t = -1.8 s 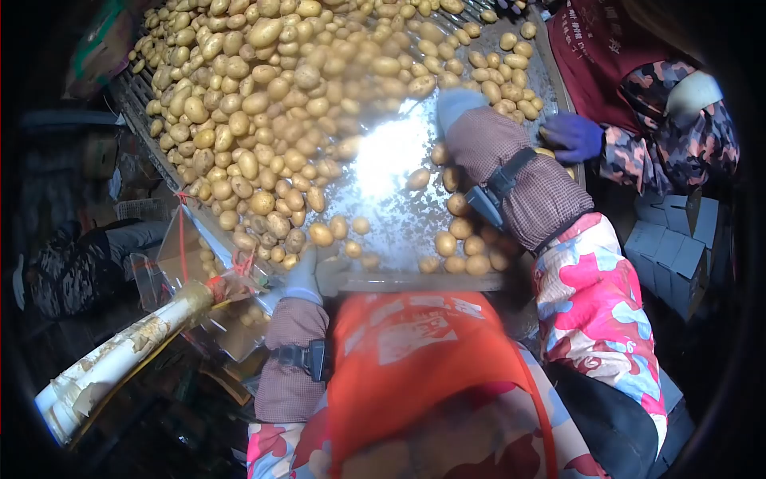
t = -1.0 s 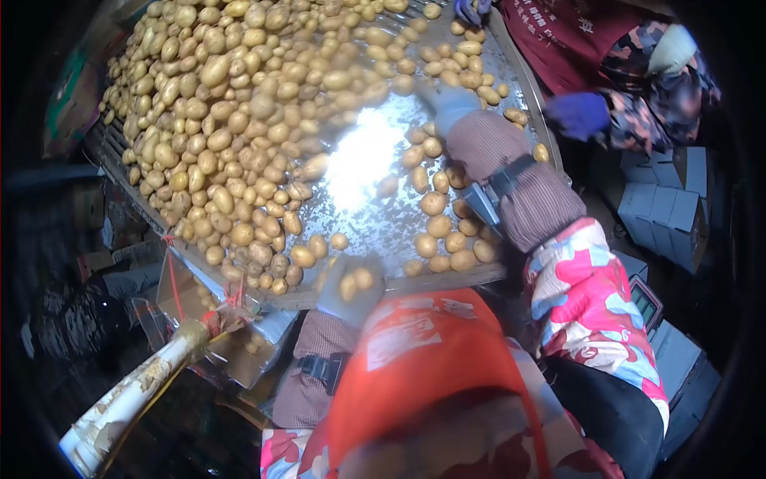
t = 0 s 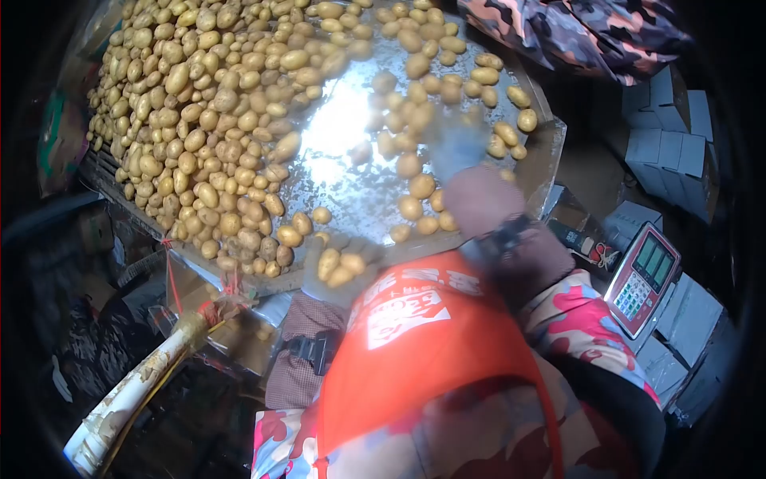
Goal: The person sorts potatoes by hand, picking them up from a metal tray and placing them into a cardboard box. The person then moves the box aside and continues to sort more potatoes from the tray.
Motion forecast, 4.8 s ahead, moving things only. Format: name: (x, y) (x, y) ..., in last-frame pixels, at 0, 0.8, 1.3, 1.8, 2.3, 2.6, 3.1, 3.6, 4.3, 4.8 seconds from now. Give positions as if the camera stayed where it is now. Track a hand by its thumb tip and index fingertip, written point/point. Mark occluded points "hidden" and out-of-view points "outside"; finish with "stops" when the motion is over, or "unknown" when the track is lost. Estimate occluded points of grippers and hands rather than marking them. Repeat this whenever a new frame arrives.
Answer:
handful of small potatoes: (340, 266) (336, 282) (336, 284) (320, 296) (319, 402) (326, 420) (209, 400) hidden hidden hidden
oblong yellow potato: hidden hidden (488, 183) (384, 183) (250, 430) outside hidden hidden hidden hidden
left hand: (311, 237)/(331, 242) (323, 259)/(339, 255) (318, 256)/(336, 253) (291, 274)/(312, 262) (299, 402)/(299, 392) (306, 421)/(300, 413) (259, 415)/(256, 408) (260, 337)/(277, 332) (289, 238)/(304, 234) (230, 207)/(200, 213)
right hand: (435, 159)/(438, 137) (505, 175)/(501, 158) (477, 175)/(478, 164) (366, 177)/(368, 170) (257, 435)/(250, 428) outside (256, 379)/(239, 375) (339, 261)/(322, 243) (473, 123)/(480, 100) (442, 200)/(449, 165)

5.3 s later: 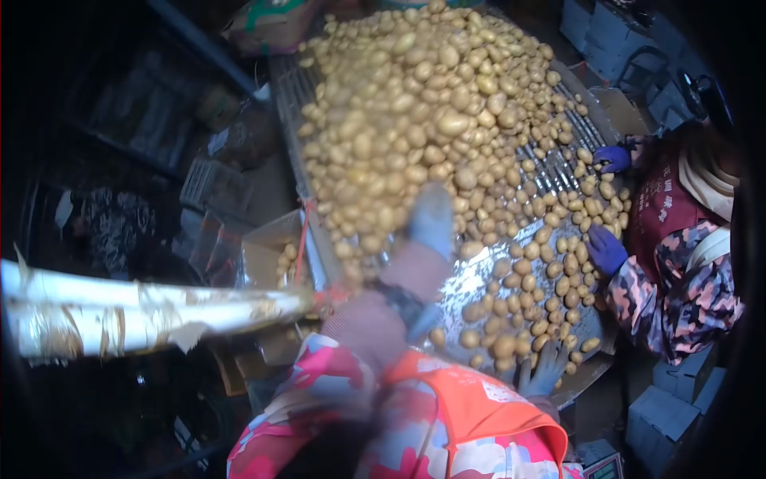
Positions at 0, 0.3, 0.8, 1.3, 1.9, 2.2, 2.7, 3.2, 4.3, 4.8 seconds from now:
round yellow potato: hidden hidden hidden hidden hidden hidden hidden hidden (410, 365) (249, 394)
left hand: (450, 204)/(443, 196) (366, 131)/(359, 118) (379, 129)/(371, 114) (478, 148)/(470, 130) (536, 284)/(537, 266) (506, 243)/(503, 226) (465, 324)/(476, 297) (452, 275)/(456, 246) (407, 349)/(422, 344) (239, 385)/(247, 380)
right hand: (525, 360)/(551, 343) (525, 362)/(552, 341) (529, 356)/(551, 338) (526, 356)/(551, 337) (533, 356)/(555, 338) (530, 360)/(551, 344) (527, 362)/(550, 345) (540, 353)/(555, 337) (519, 294)/(520, 285) (415, 362)/(407, 340)

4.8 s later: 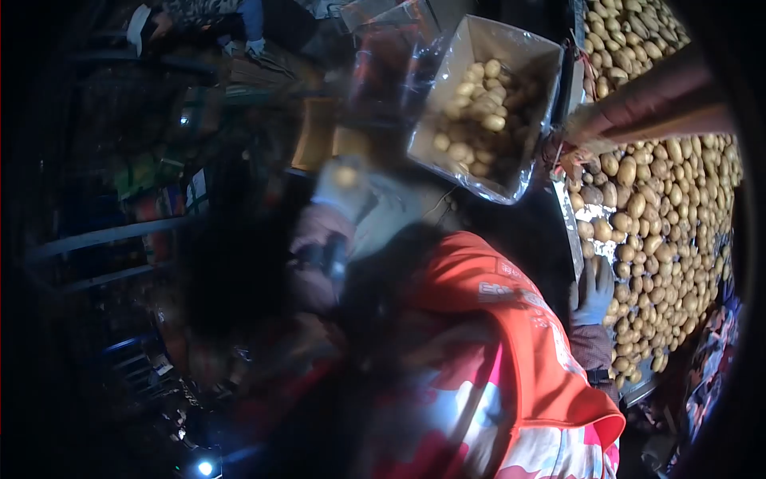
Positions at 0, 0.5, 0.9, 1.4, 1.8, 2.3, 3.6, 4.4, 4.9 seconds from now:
round yellow potato: hidden hidden (597, 348) (612, 336) (576, 295) hidden hidden hidden hidden
left hand: (343, 159)/(356, 158) (532, 213)/(538, 233) (602, 248)/(592, 263) (638, 291)/(627, 297) (606, 288)/(601, 297) (541, 187)/(546, 197) (611, 258)/(599, 272) (610, 243)/(599, 260) (620, 268)/(612, 283)
right hand: (578, 278)/(594, 254) (595, 316)/(616, 302) (599, 387)/(607, 381) (617, 342)/(623, 333) (648, 333)/(661, 330) (619, 277)/(633, 264) (621, 330)/(642, 325) (618, 385)/(631, 379) (627, 328)/(635, 317)

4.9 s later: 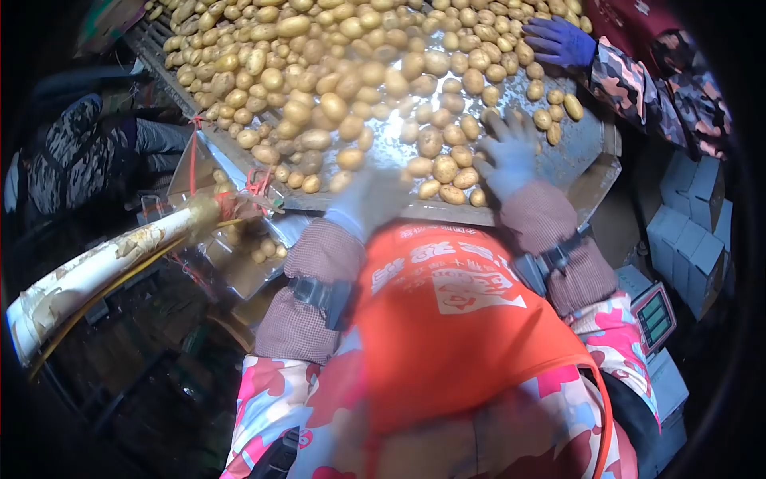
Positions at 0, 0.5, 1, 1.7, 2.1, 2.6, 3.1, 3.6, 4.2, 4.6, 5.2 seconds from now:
handful of small potatoes: hidden hidden hidden (374, 164) (387, 205) (412, 180) (392, 188) (395, 168) (397, 178) (395, 173) (417, 156)
left hand: (377, 165)/(402, 171) (371, 152)/(368, 134) (389, 116)/(403, 108) (374, 136)/(388, 138) (378, 178)/(389, 187) (413, 161)/(430, 152) (380, 164)/(404, 158) (398, 152)/(417, 148) (388, 156)/(398, 154) (387, 154)/(398, 153) (392, 128)/(426, 133)
right hand: (479, 157)/(472, 138) (465, 134)/(458, 115) (512, 220)/(506, 206) (515, 158)/(508, 135) (483, 198)/(472, 195) (457, 109)/(449, 80) (470, 53)/(467, 42) (441, 90)/(430, 71) (435, 15)/(418, 7) (453, 41)/(443, 29) (456, 115)/(441, 95)

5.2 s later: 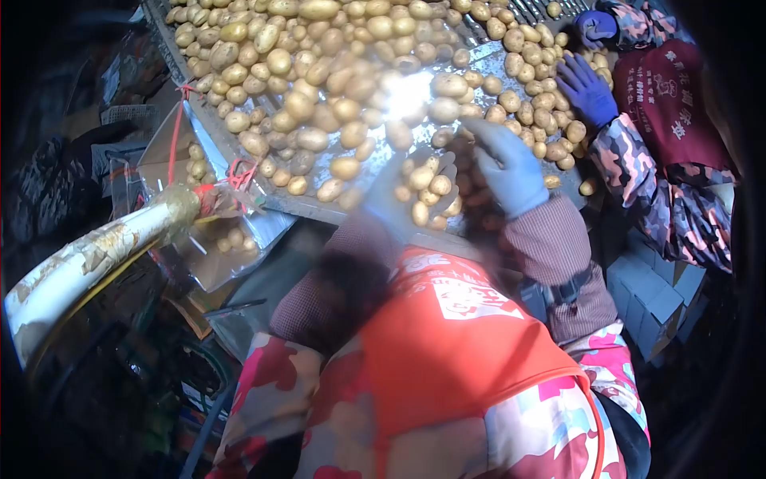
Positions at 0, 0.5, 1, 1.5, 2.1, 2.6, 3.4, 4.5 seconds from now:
handful of small potatoes: (424, 186) (377, 210) (315, 250) (239, 360) hidden hidden hidden hidden
small yellow potato: hidden hidden (426, 156) (226, 360) hidden hidden hidden hidden
left hand: (403, 150)/(438, 165) (351, 177)/(376, 188) (282, 236)/(301, 224) (227, 364)/(228, 354) (312, 252)/(336, 249) (372, 180)/(393, 198) (369, 178)/(391, 197) (421, 215)/(444, 206)
right hand: (473, 154)/(464, 131) (440, 145)/(434, 130) (404, 166)/(404, 140) (226, 342)/(212, 331) (384, 246)/(372, 219) (560, 214)/(566, 203) (479, 202)/(483, 182) (499, 189)/(496, 163)

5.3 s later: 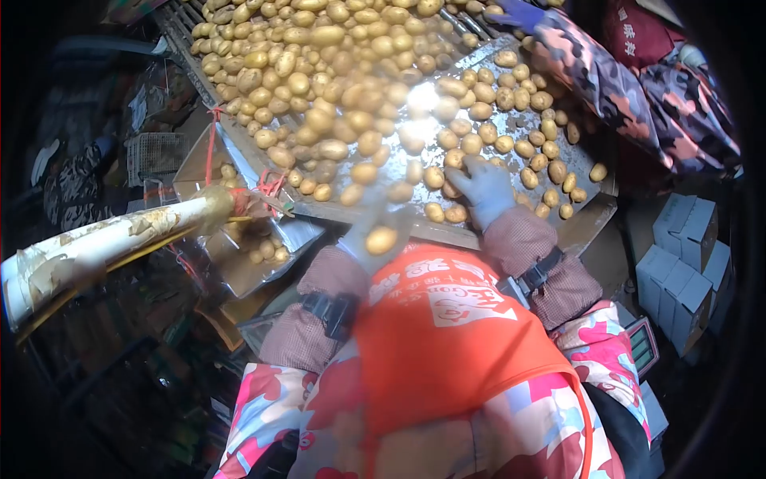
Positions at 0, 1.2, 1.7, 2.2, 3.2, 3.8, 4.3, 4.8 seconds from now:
oval yellow potato: (381, 239) (327, 233) hidden hidden hidden hidden hidden hidden
left hand: (401, 225)/(405, 210) (319, 220)/(333, 214) (331, 214)/(350, 218) (368, 172)/(384, 186) stops
right hand: (441, 188)/(441, 164) (390, 211)/(386, 192) (506, 189)/(513, 167) (529, 90)/(539, 77) (563, 136)/(569, 120) (536, 216)/(538, 197) (553, 177)/(551, 157) (534, 209)/(528, 191)

